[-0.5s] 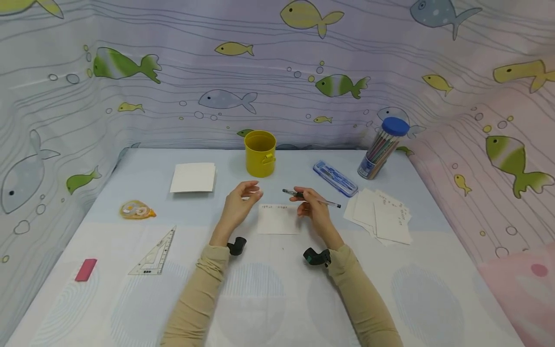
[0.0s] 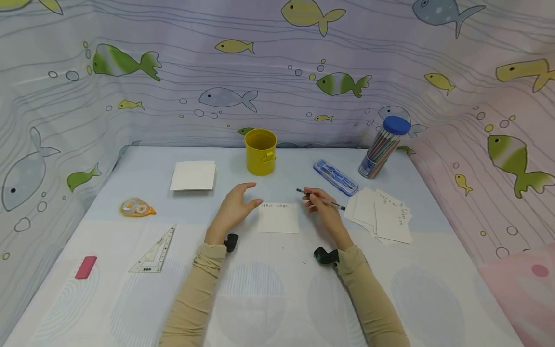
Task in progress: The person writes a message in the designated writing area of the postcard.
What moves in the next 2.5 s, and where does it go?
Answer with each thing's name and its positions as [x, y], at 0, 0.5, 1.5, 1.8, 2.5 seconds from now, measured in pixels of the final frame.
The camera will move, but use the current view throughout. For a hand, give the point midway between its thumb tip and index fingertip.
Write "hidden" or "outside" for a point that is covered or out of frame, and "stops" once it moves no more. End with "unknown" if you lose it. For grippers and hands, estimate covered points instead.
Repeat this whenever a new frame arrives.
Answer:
black ballpoint pen: [321, 200] [323, 202] [317, 207] [315, 209] [307, 213]
left hand: [252, 192] [250, 200] [249, 209] unknown
right hand: [302, 192] [308, 196] [304, 207] [301, 212] [300, 221]

